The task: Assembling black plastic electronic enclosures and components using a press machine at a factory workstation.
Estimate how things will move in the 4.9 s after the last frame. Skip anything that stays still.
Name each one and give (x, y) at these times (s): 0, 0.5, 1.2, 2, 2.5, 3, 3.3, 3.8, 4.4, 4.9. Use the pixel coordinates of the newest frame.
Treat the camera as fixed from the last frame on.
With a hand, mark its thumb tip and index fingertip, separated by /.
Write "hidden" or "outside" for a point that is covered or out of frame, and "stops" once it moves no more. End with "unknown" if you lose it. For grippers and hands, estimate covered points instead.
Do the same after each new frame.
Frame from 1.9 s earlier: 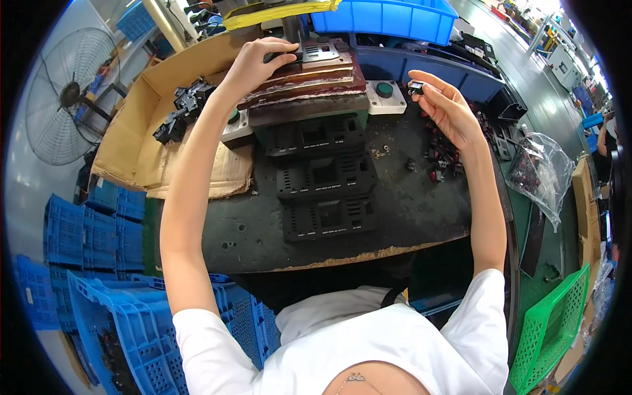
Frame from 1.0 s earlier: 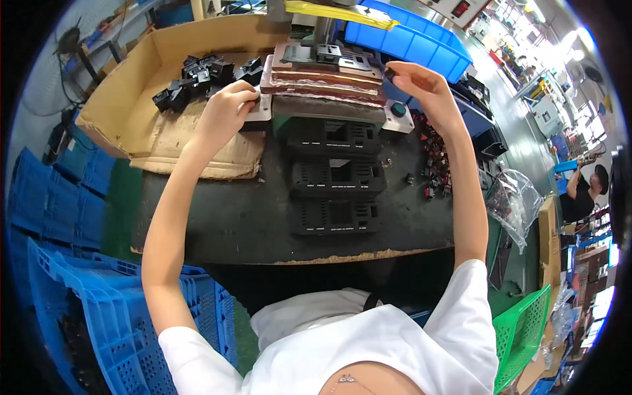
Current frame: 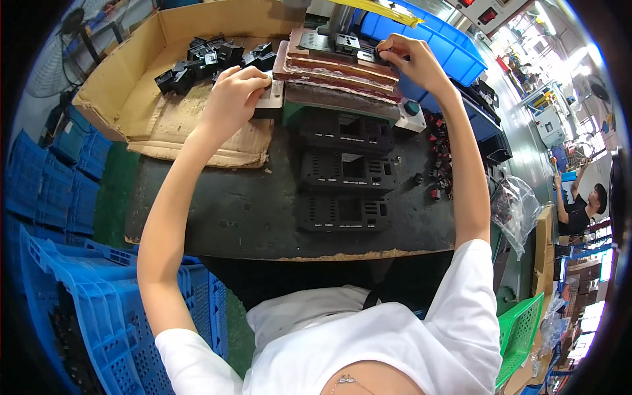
black plastic faceplate: (343, 47) (343, 47) (340, 47) (336, 47) (303, 99) (325, 109) (329, 117) (327, 120) (319, 118) (317, 118)
black square power socket: (347, 42) (347, 42) hidden hidden (307, 95) (327, 102) (331, 105) (328, 109) (326, 119) (329, 114)
red rocker switch: (379, 50) (378, 52) hidden hidden hidden (374, 109) (374, 115) (371, 118) (367, 130) (369, 130)
left hand: (260, 87)/(266, 84) (261, 84)/(261, 79) (260, 82)/(260, 81) (244, 75)/(250, 66) (287, 95)/(290, 97) (297, 111)/(303, 102) (297, 116)/(304, 107) (296, 118)/(299, 112) (269, 81)/(286, 108) (306, 142)/(311, 146)
right hand: (382, 52)/(381, 49) (426, 101)/(421, 101) (423, 99)/(419, 99) (338, 54)/(330, 37) (318, 116)/(305, 83) (378, 127)/(390, 117) (380, 131)/(391, 122) (380, 131)/(390, 126) (379, 123)/(372, 129) (384, 119)/(383, 130)

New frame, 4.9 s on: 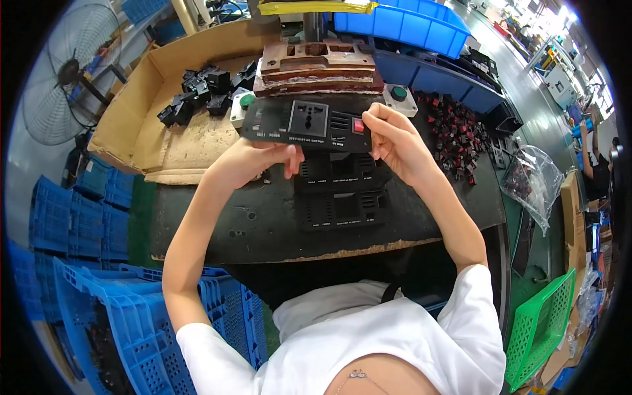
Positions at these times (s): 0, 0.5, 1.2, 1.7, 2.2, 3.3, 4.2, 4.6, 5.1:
black plastic faceplate: (308, 123) (285, 147) hidden hidden hidden hidden hidden hidden hidden
black plastic faceplate: (343, 209) (343, 209) (343, 209) (344, 212) (341, 210) (318, 49) stops
black square power socket: (308, 119) (288, 142) hidden hidden hidden hidden hidden hidden hidden
black square power socket: hidden hidden (152, 123) (181, 110) (186, 121) (221, 100) (212, 92) (232, 96) (281, 63)
red rocker switch: (357, 125) (343, 150) hidden hidden hidden hidden hidden hidden hidden
left hand: (293, 149)/(301, 152) (289, 161)/(303, 168) (88, 382)/(57, 337) (181, 120)/(177, 104) (184, 130)/(186, 112) (221, 107)/(228, 92) (216, 112)/(208, 82) (233, 115)/(224, 81) (277, 81)/(280, 46)
right hand: (366, 112)/(368, 123) (358, 140)/(362, 145) (336, 198)/(337, 195) (349, 231)/(358, 214) (349, 227)/(351, 212) (329, 60)/(326, 54) (408, 83)/(403, 84) (431, 167)/(423, 156) (418, 179)/(417, 162)

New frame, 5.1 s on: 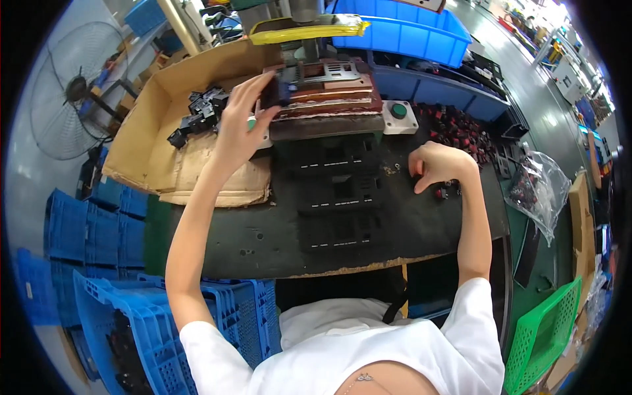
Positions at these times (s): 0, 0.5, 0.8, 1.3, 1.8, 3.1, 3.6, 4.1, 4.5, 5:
black square power socket: (274, 92) (310, 67) stops
red rocker switch: (418, 176) (404, 156) (402, 125) (399, 120) (396, 128) (350, 64) (350, 64) (350, 64) hidden hidden
left hand: (273, 107)/(272, 73) (312, 72)/(316, 52) (309, 72)/(313, 55) (290, 78)/(290, 68) (252, 123)/(247, 125) (259, 130)/(251, 128) (261, 125)/(250, 124) (256, 124)/(248, 125) (252, 126)/(246, 125) (243, 126)/(241, 118)
right hand: (419, 192)/(417, 174) (406, 171)/(397, 154) (407, 135)/(394, 123) (407, 130)/(395, 100) (405, 137)/(392, 118) (385, 63)/(384, 60) (404, 98)/(407, 98) (402, 100)/(403, 97) (402, 99)/(404, 97) (323, 88)/(322, 59)

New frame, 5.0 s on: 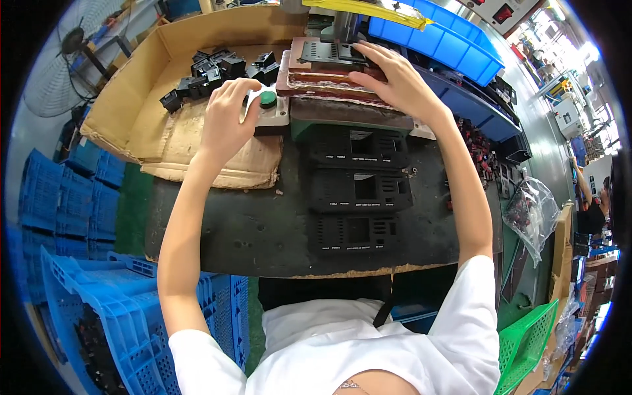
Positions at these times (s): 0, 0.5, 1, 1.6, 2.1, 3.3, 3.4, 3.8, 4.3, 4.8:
black plastic faceplate: (343, 55) (341, 42) (346, 124) (337, 135) (352, 134) hidden hidden hidden hidden hidden
black plastic faceplate: (354, 233) (354, 233) (354, 233) (354, 233) (354, 233) (354, 233) (354, 233) (353, 230) (354, 232) (340, 60)
black square power socket: (348, 52) (348, 41) (353, 115) (341, 124) (360, 129) hidden hidden hidden hidden hidden
black square power socket: hidden hidden hidden hidden hidden (220, 98) (220, 98) (234, 97) (201, 75) (196, 95)
red rocker switch: hidden hidden (403, 122) (393, 126) (405, 137) hidden hidden hidden hidden hidden
left hand: (256, 98)/(257, 88) (268, 90)/(262, 78) (306, 136)/(311, 132) (292, 129)/(299, 122) (310, 184)/(326, 132) unknown
right hand: (357, 75)/(360, 45) (351, 61)/(352, 28) (403, 130)/(420, 108) (397, 141)/(410, 131) (408, 125)/(406, 133) (364, 235)/(369, 220) (362, 247)/(366, 227) (363, 252)/(368, 237) (370, 219)/(375, 212) (359, 70)/(361, 59)

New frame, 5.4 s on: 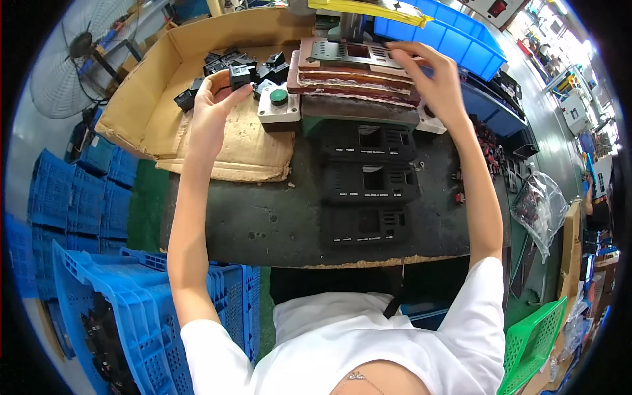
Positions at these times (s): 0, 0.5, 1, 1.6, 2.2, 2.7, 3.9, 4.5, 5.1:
black square power socket: (241, 76) (325, 41) (354, 44) (350, 48) (357, 50) stops
red rocker switch: hidden hidden (462, 114) (458, 99) (429, 105) (410, 62) (392, 56) stops
left hand: (247, 86)/(238, 71) (321, 53)/(314, 25) (353, 51)/(355, 30) (351, 58)/(352, 43) (269, 89)/(270, 76) (284, 106)/(282, 95) (292, 97)/(280, 85) (280, 91)/(274, 85) (269, 95)/(260, 73)
right hand: (397, 59)/(396, 50) (452, 137)/(455, 131) (453, 115)/(462, 112) (455, 107)/(454, 92) (428, 119)/(426, 96) (419, 70)/(412, 54) (443, 99)/(443, 104) (437, 95)/(437, 97) (399, 63)/(396, 48)

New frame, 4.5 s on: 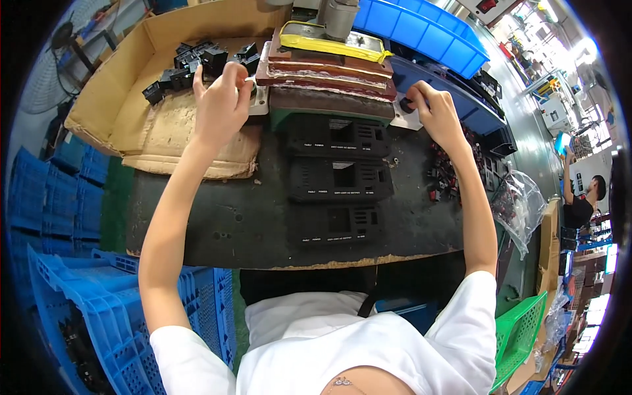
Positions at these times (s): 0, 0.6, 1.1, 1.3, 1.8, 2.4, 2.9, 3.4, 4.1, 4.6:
black plastic faceplate: (332, 46) (332, 46) (324, 44) (329, 31) (335, 121) (334, 140) (334, 128) (334, 119) (320, 127) (317, 128)
black square power socket: (335, 42) (335, 42) (328, 41) (335, 29) (340, 111) (335, 123) (338, 117) (340, 121) (328, 123) (326, 124)
red rocker switch: (371, 49) (371, 49) (379, 76) (381, 87) (388, 118) (383, 131) (380, 128) (381, 134) (367, 140) (368, 143)
left hand: (251, 83)/(245, 77) (239, 87)/(231, 64) (242, 88)/(237, 73) (251, 80)/(244, 67) (289, 128)/(289, 120) (278, 134)/(287, 122) (284, 130)/(286, 122) (251, 106)/(292, 113) (309, 142)/(312, 155) (311, 151)/(313, 147)
right hand: (415, 91)/(415, 94) (378, 57)/(376, 41) (331, 56)/(327, 32) (339, 50)/(336, 22) (378, 127)/(395, 95) (381, 141)/(389, 110) (380, 136)/(384, 97) (390, 124)/(376, 127) (372, 138)/(353, 126) (365, 148)/(353, 121)

